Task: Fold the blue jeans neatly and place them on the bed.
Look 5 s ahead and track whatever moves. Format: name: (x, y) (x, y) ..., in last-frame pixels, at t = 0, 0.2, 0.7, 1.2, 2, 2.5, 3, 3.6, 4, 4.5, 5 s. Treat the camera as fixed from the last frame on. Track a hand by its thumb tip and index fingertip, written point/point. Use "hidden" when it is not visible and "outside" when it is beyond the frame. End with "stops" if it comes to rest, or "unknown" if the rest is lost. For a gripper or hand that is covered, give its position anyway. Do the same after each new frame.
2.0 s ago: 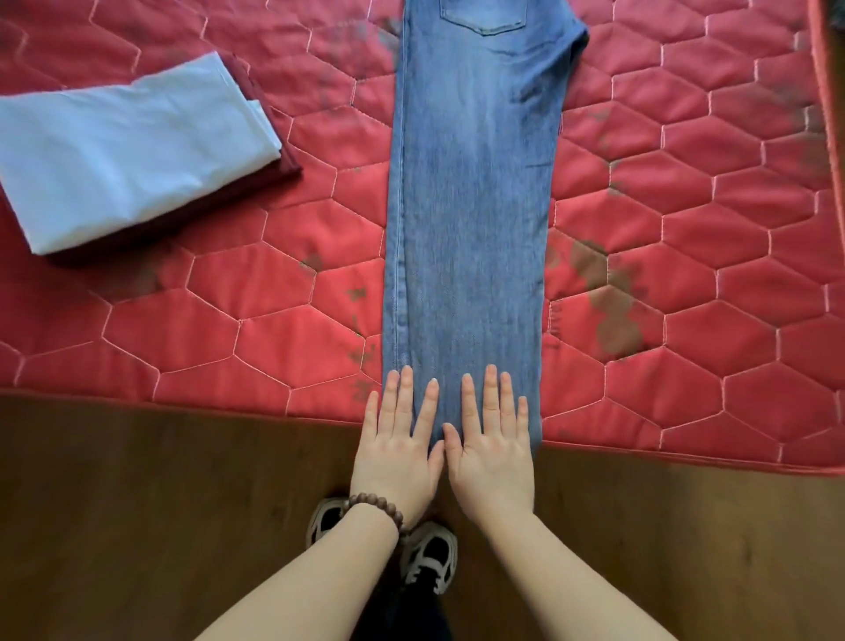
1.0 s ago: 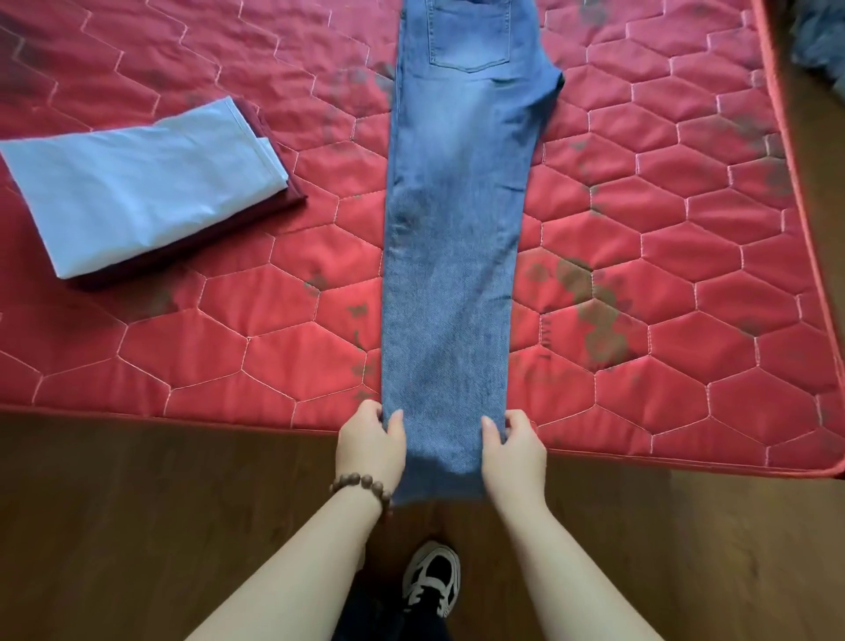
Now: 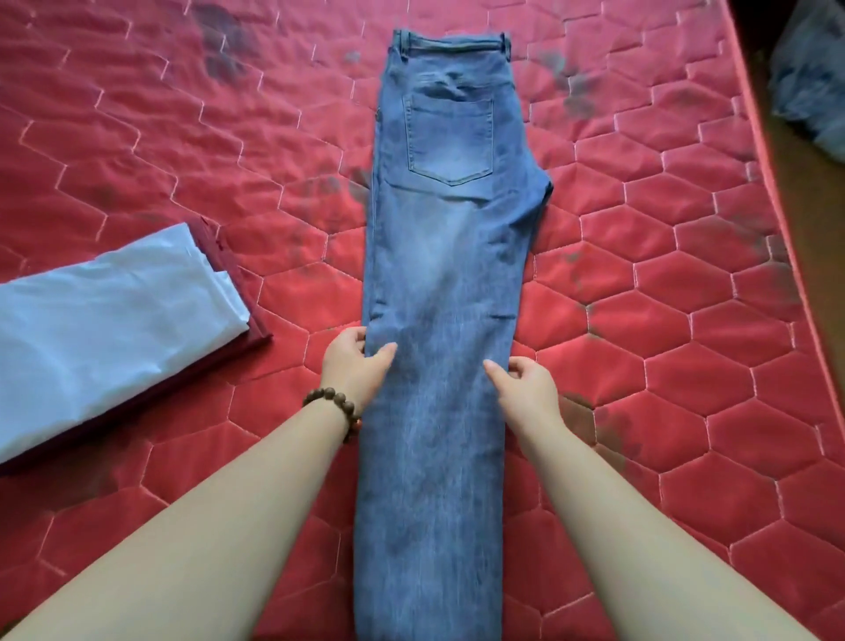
blue jeans: (438, 337) (442, 308) (443, 284) (447, 248) (450, 187) (453, 157) (455, 145) (456, 169) (453, 177) (457, 158) (447, 184)
left hand: (391, 344)/(380, 337) (400, 276)/(387, 275) (383, 222)/(380, 234) (383, 161)/(382, 171) (402, 156)/(389, 129) (403, 162)/(390, 132) (410, 167)/(388, 136) (409, 167)/(385, 134) (408, 164)/(383, 130) stops
right hand: (486, 360)/(486, 369) (494, 298)/(497, 305) (503, 243)/(512, 267) (521, 189)/(541, 200) (421, 60)/(415, 34) (406, 73)/(403, 52) (384, 65)/(386, 44) (440, 57)/(440, 40) (418, 125)/(415, 94) (393, 89)/(413, 61) (474, 128)/(492, 98)

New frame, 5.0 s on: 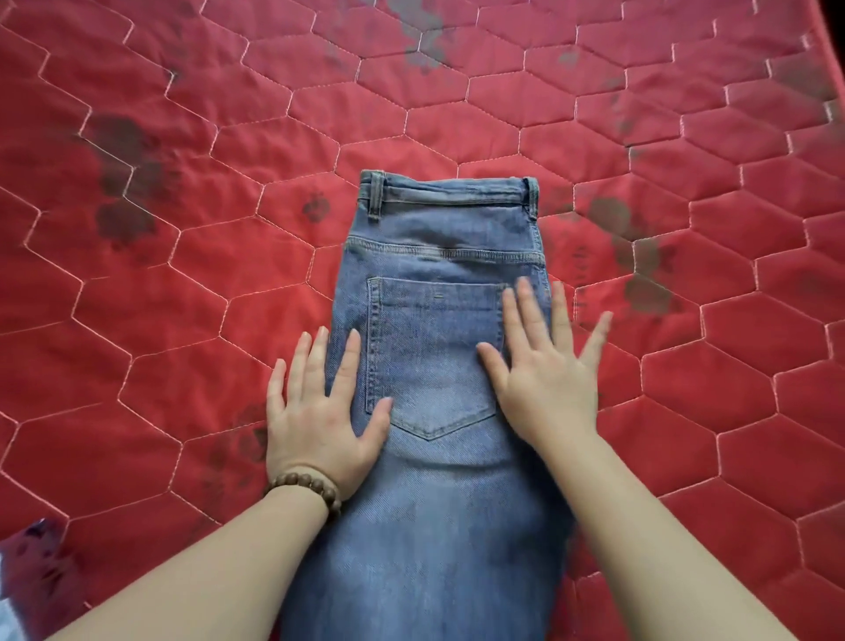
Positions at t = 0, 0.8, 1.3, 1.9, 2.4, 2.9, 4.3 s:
blue jeans: (442, 436) (431, 536) (424, 600) outside outside outside outside
left hand: (382, 394)/(349, 334) (418, 483)/(421, 420) outside/(376, 635) outside outside outside outside
right hand: (489, 340)/(519, 289) (426, 506)/(446, 442) outside/(438, 627) outside outside outside outside

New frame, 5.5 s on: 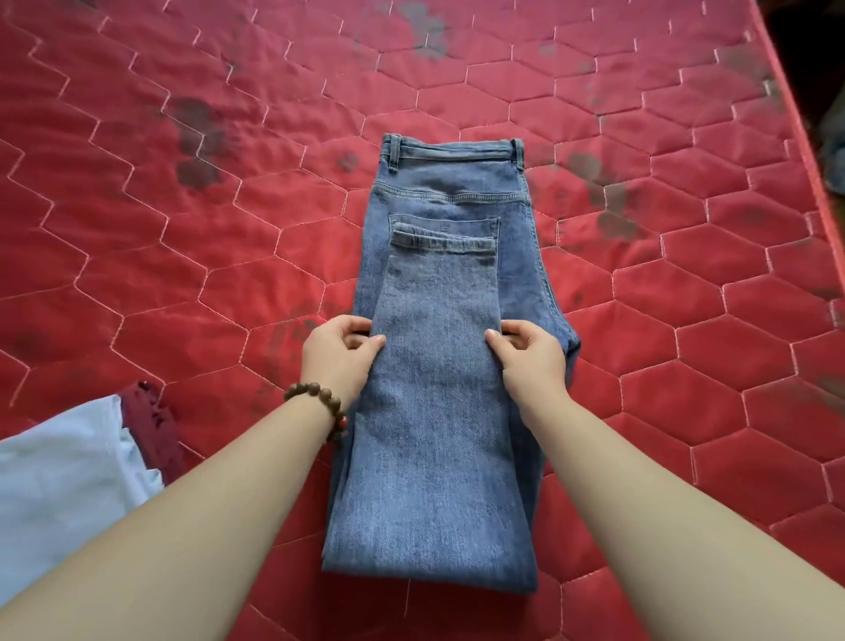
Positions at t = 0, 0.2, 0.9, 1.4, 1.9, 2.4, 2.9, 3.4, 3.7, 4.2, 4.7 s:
blue jeans: (442, 363) (443, 362) (441, 419) (437, 463) (434, 465) (435, 452) (443, 452) (444, 429) (443, 446) (442, 431) (440, 439)
left hand: (382, 334)/(373, 325) (381, 364)/(363, 388) (353, 602)/(348, 625) outside outside outside/(402, 571) outside/(379, 567) (423, 490)/(412, 428) (429, 407)/(431, 365) (431, 413)/(434, 360) (321, 433)/(377, 403)
right hand: (485, 330)/(490, 327) (487, 347)/(496, 367) (493, 619)/(504, 622) outside outside (429, 624)/(430, 571) (456, 609)/(472, 546) (439, 490)/(465, 433) (452, 413)/(451, 372) (472, 411)/(481, 357) (578, 466)/(522, 429)

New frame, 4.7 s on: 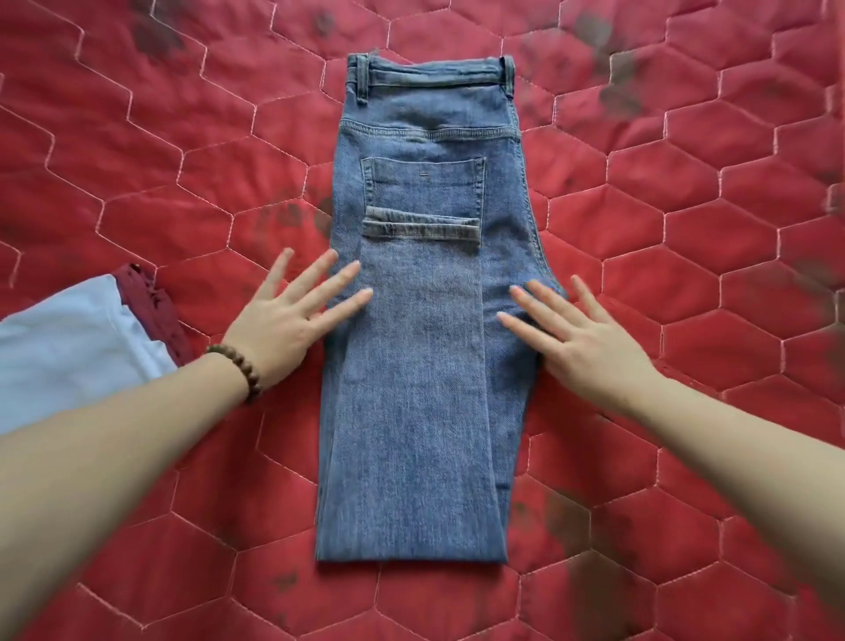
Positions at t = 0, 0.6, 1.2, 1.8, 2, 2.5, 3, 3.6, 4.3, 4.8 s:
blue jeans: (425, 317) (431, 220) (424, 255) (426, 258) (429, 263) (426, 269) (433, 262) (422, 266) (378, 438) (348, 496)
left hand: (312, 311)/(364, 283) (343, 269)/(360, 274) (360, 248)/(361, 251) (355, 251)/(364, 260) (361, 205)/(353, 211) (406, 213)/(397, 154) (405, 228)/(385, 166) (426, 393)/(432, 300) (352, 576)/(372, 487) (298, 564)/(181, 557)
right hand: (554, 342)/(504, 307) (491, 242)/(493, 259) (492, 250)/(480, 258) (498, 250)/(494, 242) (492, 196)/(497, 183) (414, 216)/(414, 167) (404, 330)/(417, 278) (468, 315)/(482, 270) (408, 508)/(438, 454) (354, 403)/(368, 304)

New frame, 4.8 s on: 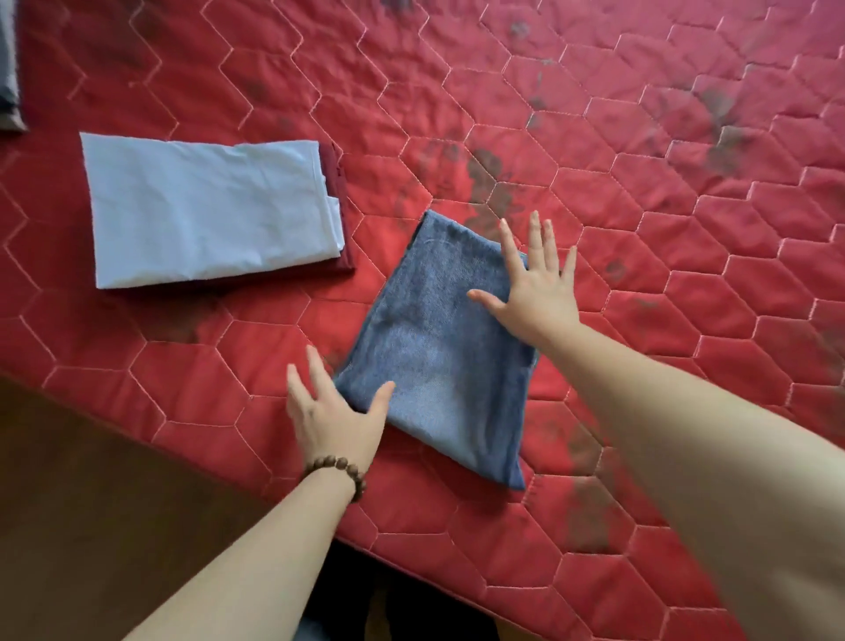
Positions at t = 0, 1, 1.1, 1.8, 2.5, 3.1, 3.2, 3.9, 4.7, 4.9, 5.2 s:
blue jeans: (442, 350) (375, 386) (317, 407) outside outside outside outside outside outside (29, 51) (14, 43)
folded gray pants stack: (8, 66) (8, 66) (8, 66) (8, 66) (8, 66) (8, 66) (8, 66) outside outside stops
left hand: (392, 383)/(312, 347) (234, 407)/(207, 413) (108, 437)/(80, 448) unknown
right hand: (470, 287)/(508, 220) (450, 310)/(495, 307) (413, 308)/(472, 307) outside outside outside outside outside/(2, 29) outside/(29, 64) (44, 168)/(33, 95) (25, 145)/(42, 96)

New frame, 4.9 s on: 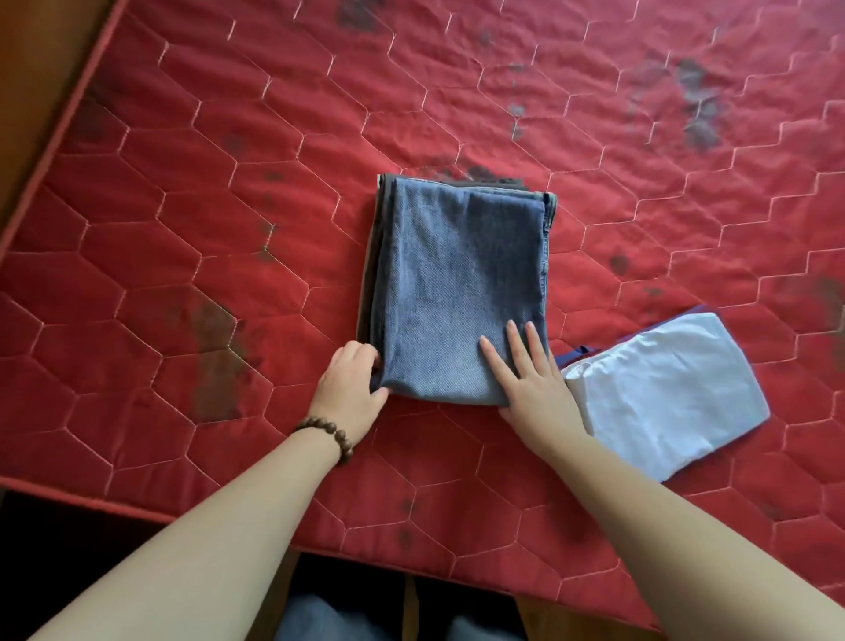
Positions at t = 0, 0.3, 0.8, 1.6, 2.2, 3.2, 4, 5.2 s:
blue jeans: (462, 291) (460, 291) (459, 298) (457, 295) (445, 296) stops
folded white and maroon clothes stack: (664, 390) (664, 390) (664, 390) (664, 390) (664, 390) (698, 380) (474, 306) (458, 299)
left hand: (386, 386)/(376, 366) (360, 385)/(368, 371) (439, 300)/(424, 247) (439, 307)/(432, 250) (616, 405)/(602, 392) (676, 393)/(645, 401) (445, 371)/(383, 395) (488, 333)/(435, 317)
right hand: (505, 401)/(487, 337) (517, 395)/(502, 339) (471, 283)/(474, 241) (466, 339)/(485, 284) (640, 365)/(674, 316) (743, 350)/(756, 337) (469, 229)/(455, 190) (444, 234)/(416, 208)

